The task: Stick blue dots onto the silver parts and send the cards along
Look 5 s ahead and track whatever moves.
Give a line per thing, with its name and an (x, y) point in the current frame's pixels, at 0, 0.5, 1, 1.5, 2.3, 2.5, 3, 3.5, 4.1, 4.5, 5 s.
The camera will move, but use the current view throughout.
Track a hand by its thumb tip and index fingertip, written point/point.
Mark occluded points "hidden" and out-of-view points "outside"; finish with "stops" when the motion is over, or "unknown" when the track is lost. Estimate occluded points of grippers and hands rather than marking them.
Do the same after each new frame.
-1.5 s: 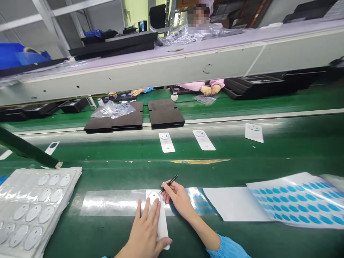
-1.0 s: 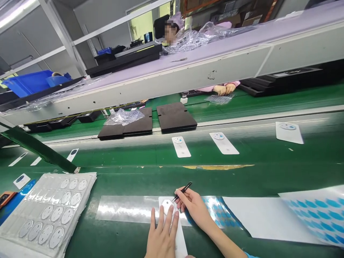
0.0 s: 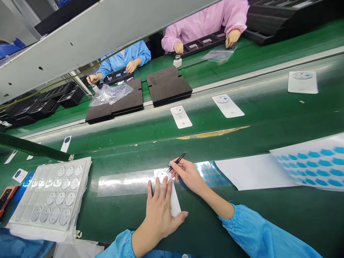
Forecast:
white card with round silver part: (168, 191) (168, 191) (168, 191) (168, 192) (142, 126) (143, 128) (146, 127) stops
black tweezers: (176, 162) (177, 162) (177, 163) (177, 163) (198, 153) (195, 155) (191, 157) (188, 159) (191, 161) (189, 170) (186, 174)
left hand: (186, 213)/(172, 181) (186, 209)/(172, 180) (187, 209)/(172, 179) (194, 238)/(177, 191) (146, 140)/(155, 134) (153, 140)/(154, 132) (139, 135)/(138, 137) (138, 139)/(141, 132) (143, 145)/(156, 139) (146, 158)/(156, 147) (148, 175)/(150, 150)
right hand: (170, 162)/(170, 167) (170, 162)/(170, 167) (170, 162)/(170, 167) (170, 163)/(171, 167) (192, 151)/(189, 154) (189, 153)/(186, 156) (184, 156)/(182, 160) (181, 159)/(180, 162) (186, 160)/(179, 160) (180, 169)/(178, 165) (178, 172)/(173, 168)

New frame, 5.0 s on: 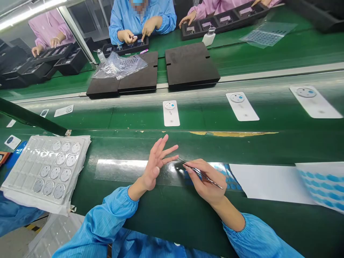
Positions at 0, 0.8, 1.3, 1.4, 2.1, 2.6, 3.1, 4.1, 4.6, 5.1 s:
left hand: (159, 169)/(163, 140) (168, 190)/(169, 149) (169, 189)/(171, 149) (169, 190)/(170, 150) (169, 193)/(169, 151) (170, 191)/(171, 151) (177, 180)/(168, 147) (174, 171)/(168, 149) (175, 173)/(170, 151) (174, 172)/(177, 155)
right hand: (188, 169)/(187, 164) (188, 171)/(186, 168) (188, 172)/(187, 170) (189, 171)/(188, 169) (189, 169)/(187, 167) (190, 166)/(189, 166) (189, 169)/(188, 167) (189, 172)/(187, 170) stops

